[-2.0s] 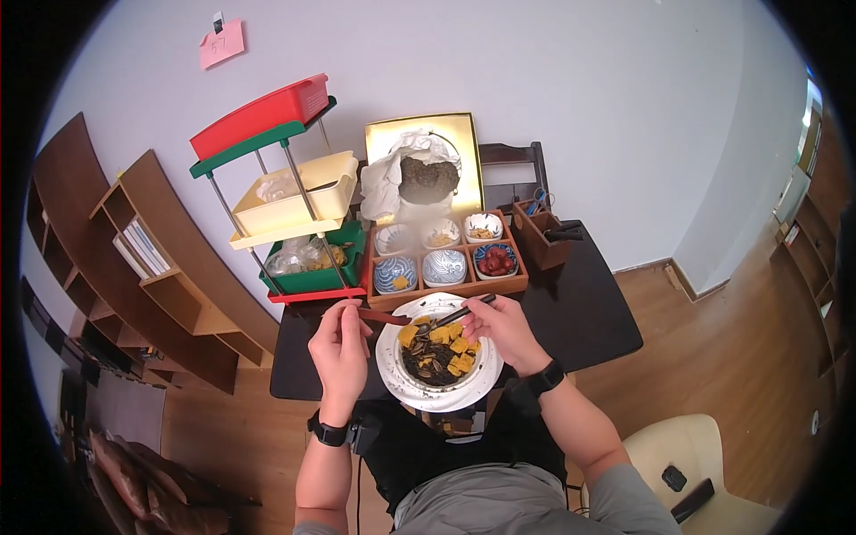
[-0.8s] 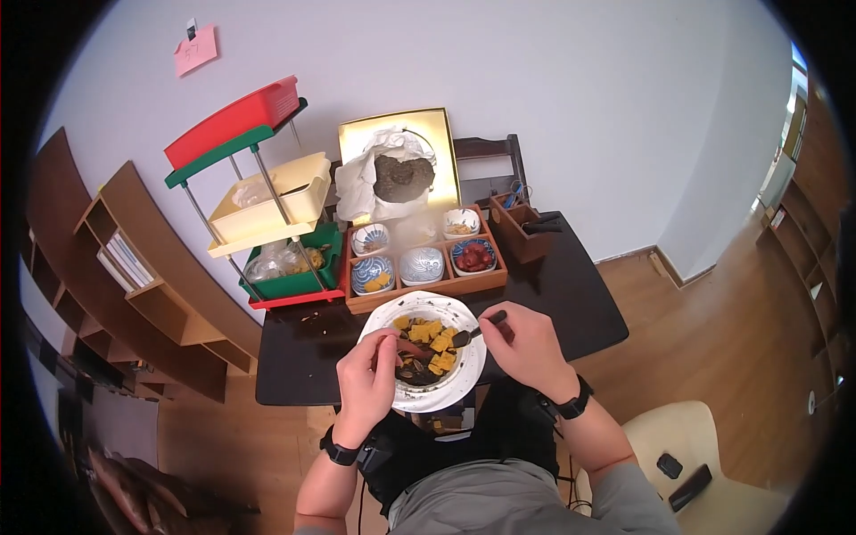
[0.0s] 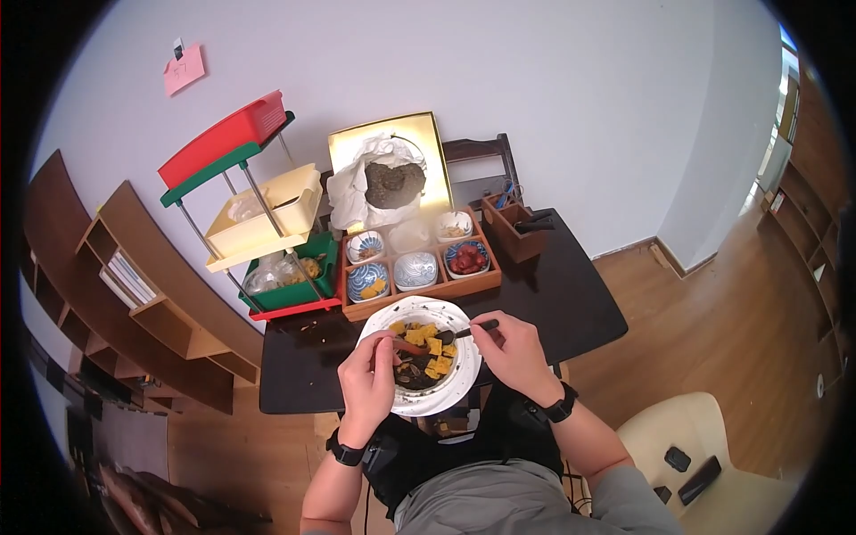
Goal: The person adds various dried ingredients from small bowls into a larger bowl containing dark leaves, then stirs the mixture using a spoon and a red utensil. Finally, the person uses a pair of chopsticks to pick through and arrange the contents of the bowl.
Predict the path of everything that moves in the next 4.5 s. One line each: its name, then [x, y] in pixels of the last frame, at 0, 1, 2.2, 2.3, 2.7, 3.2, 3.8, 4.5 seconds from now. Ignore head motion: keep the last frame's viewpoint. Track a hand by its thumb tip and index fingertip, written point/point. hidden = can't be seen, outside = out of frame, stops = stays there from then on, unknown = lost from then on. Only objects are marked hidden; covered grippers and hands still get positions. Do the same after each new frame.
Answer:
reddish wooden tea spoon: [401, 344] [396, 350] [393, 368] [391, 367] [380, 359] [376, 371] [375, 368] [361, 368]
yellow square cracker: [433, 372] [433, 372] [432, 373] [432, 371] [422, 369] [416, 372] [413, 363] [414, 338]
left hand: [387, 342]/[392, 336] [378, 345]/[388, 340] [374, 357]/[385, 357] [372, 356]/[383, 355] [351, 355]/[364, 349] [358, 361]/[368, 359] [358, 360]/[366, 357] [341, 364]/[349, 358]
right hand: [476, 330]/[477, 320] [478, 335]/[476, 325] [479, 338]/[475, 340] [484, 332]/[478, 336] [495, 321]/[486, 326] [482, 331]/[476, 331] [472, 340]/[464, 337] [480, 316]/[470, 314]

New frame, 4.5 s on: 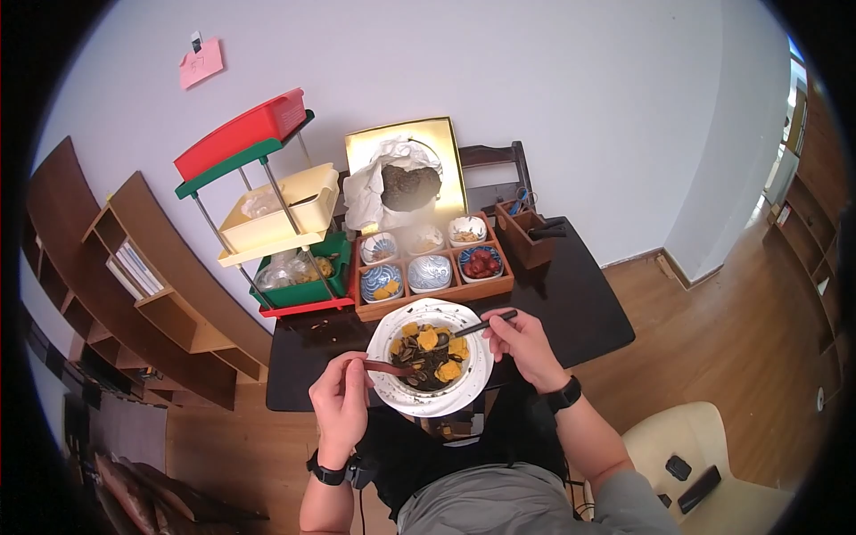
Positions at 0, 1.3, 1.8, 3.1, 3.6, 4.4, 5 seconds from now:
reddish wooden tea spoon: [377, 366] [406, 372] [404, 371] [379, 377] [377, 378] [401, 373] [407, 372]
black long-handled spoon: [476, 326] [475, 344] [476, 346] [450, 282] [451, 302] [474, 350] [472, 351]
yellow square cracker: [448, 370] [440, 373] [436, 375] [411, 295] [375, 285] stops
left hand: [357, 362]/[365, 357] [393, 367]/[397, 360] [392, 367]/[398, 362] [357, 373]/[367, 368] [357, 375]/[367, 369] [384, 369]/[392, 365] [392, 366]/[401, 363]
right hand: [494, 319]/[484, 318] [488, 337]/[486, 334] [489, 335]/[486, 333] [466, 272]/[458, 273] [465, 300]/[463, 292] [486, 344]/[481, 339] [483, 348]/[481, 341]

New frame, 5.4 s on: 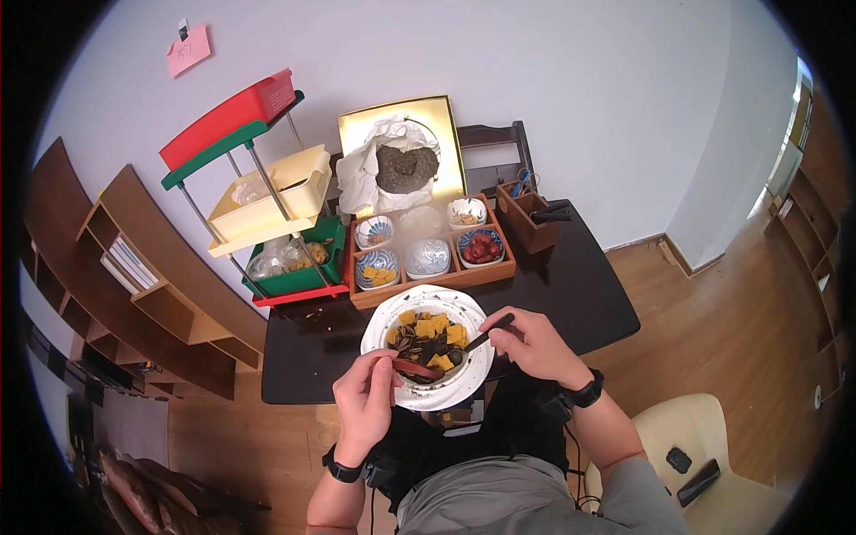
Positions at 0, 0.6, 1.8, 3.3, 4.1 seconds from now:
reddish wooden tea spoon: [404, 365] [389, 365] [385, 366] [391, 367] [412, 373]
yellow square cracker: [441, 361] [436, 351] [371, 276] hidden hidden
left hand: [384, 360]/[395, 355] [360, 366]/[372, 357] [364, 366]/[374, 359] [369, 363]/[380, 361] [398, 375]/[399, 370]
right hand: [493, 335]/[486, 329] [508, 323]/[496, 322] [485, 338]/[479, 328] [501, 342]/[491, 335] [498, 346]/[491, 338]

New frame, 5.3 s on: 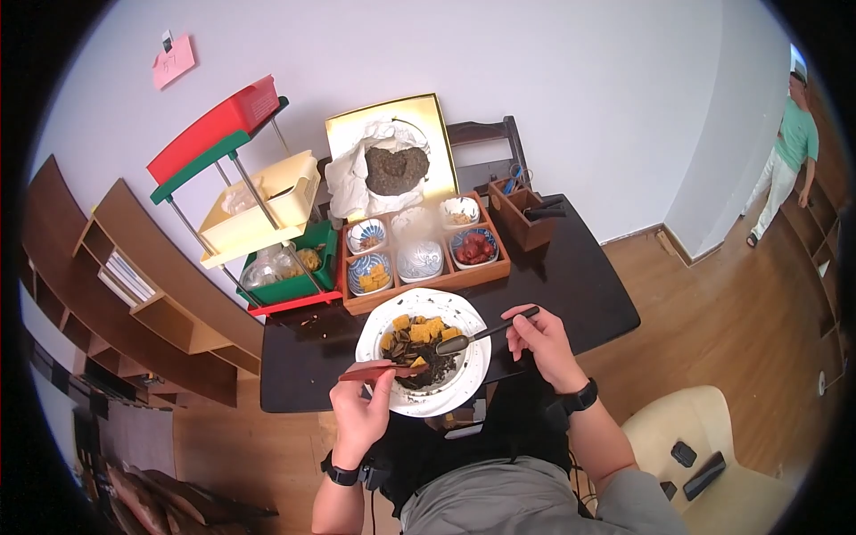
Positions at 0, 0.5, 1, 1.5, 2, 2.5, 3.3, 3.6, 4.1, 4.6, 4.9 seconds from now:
reddish wooden tea spoon: [377, 372] [375, 360] [338, 310] [339, 280] [318, 332] [323, 343] stops
black long-handled spoon: [488, 330] [493, 328] [494, 328] [492, 331] [491, 330] [478, 326] [485, 328] [482, 340] [463, 340] [466, 347] [479, 339]
yellow square cracker: [417, 362] [413, 351] [372, 301] [376, 271] [376, 271] [376, 271] hidden hidden hidden hidden hidden
left hand: [391, 374]/[386, 365] [376, 359]/[375, 351] [339, 307]/[339, 302] [344, 284]/[343, 274] [304, 332]/[309, 324] [308, 345]/[314, 337] [307, 343]/[317, 338] stops
right hand: [516, 319]/[505, 318] [525, 316]/[512, 315] [525, 318]/[512, 316] [524, 322]/[512, 320] [521, 322]/[513, 318] [509, 323]/[503, 318] [509, 324]/[503, 317] [492, 341]/[494, 333] [473, 338]/[475, 332] [471, 354]/[472, 346] [489, 342]/[490, 336]

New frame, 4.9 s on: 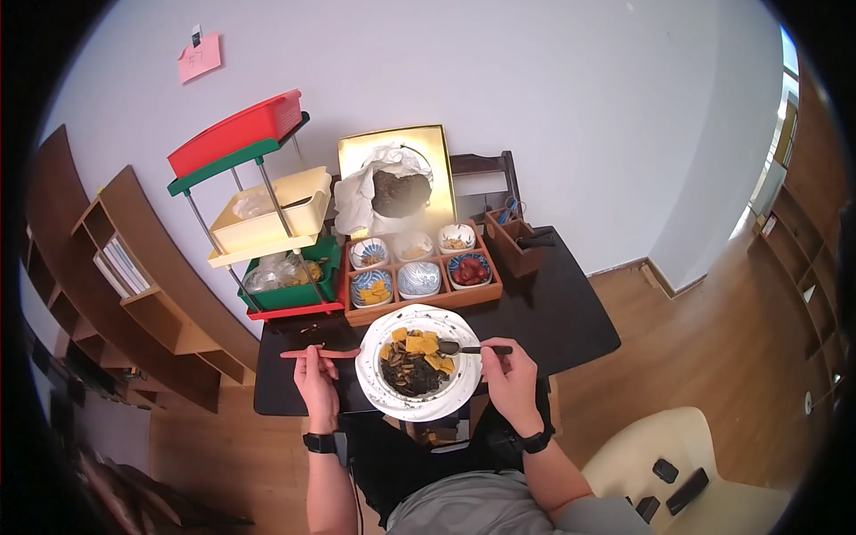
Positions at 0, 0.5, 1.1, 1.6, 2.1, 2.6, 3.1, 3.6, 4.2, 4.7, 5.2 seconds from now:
black long-handled spoon: [475, 349] [472, 350] [469, 346] [465, 346] [460, 324] [426, 288] [462, 347] [451, 347] [443, 342] [440, 346] [431, 324]
yellow square cracker: [415, 344] [418, 345] [413, 344] [416, 340] [410, 319] [378, 289] [378, 289] [378, 289] hidden hidden hidden
yellow square cracker: hidden hidden hidden hidden [412, 344] [412, 344] [412, 344] [404, 339] [396, 339] [394, 345] [384, 321]
right hand: [484, 351]/[485, 347] [485, 352]/[480, 346] [486, 346]/[481, 341] [479, 346]/[475, 340] [474, 325]/[470, 318] [434, 299]/[433, 287] [474, 353]/[472, 344] [465, 350]/[461, 343] [458, 341]/[451, 336] [454, 346]/[446, 340] [448, 326]/[440, 319]

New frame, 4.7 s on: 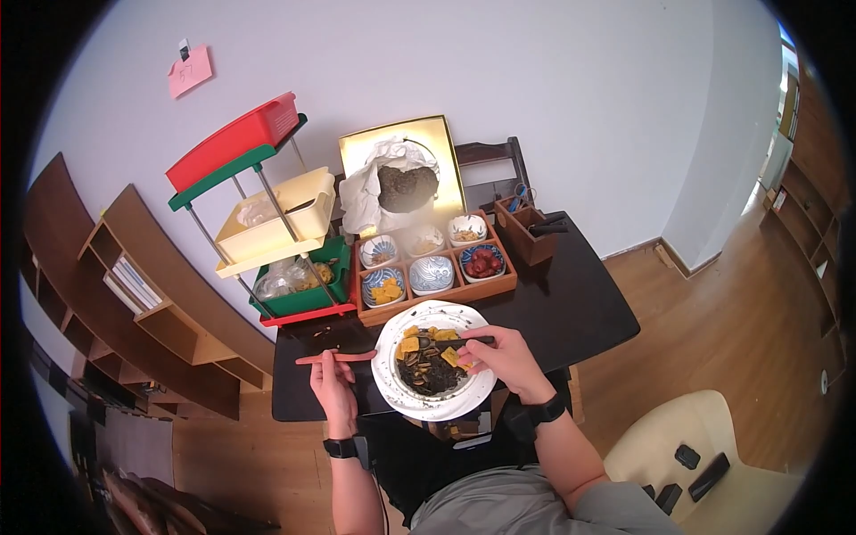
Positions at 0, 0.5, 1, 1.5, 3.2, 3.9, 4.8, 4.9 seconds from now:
black long-handled spoon: [456, 342] [445, 322] [444, 288] [470, 340] [488, 339] [481, 339] [486, 338] [489, 337]
yellow square cracker: [409, 344] [397, 321] [382, 294] stops
right hand: [470, 343]/[462, 336] [463, 322]/[455, 316] [460, 303]/[458, 292] [492, 356]/[487, 346] [506, 340]/[501, 335] [499, 350]/[494, 339] [505, 340]/[499, 333] [507, 338]/[501, 332]

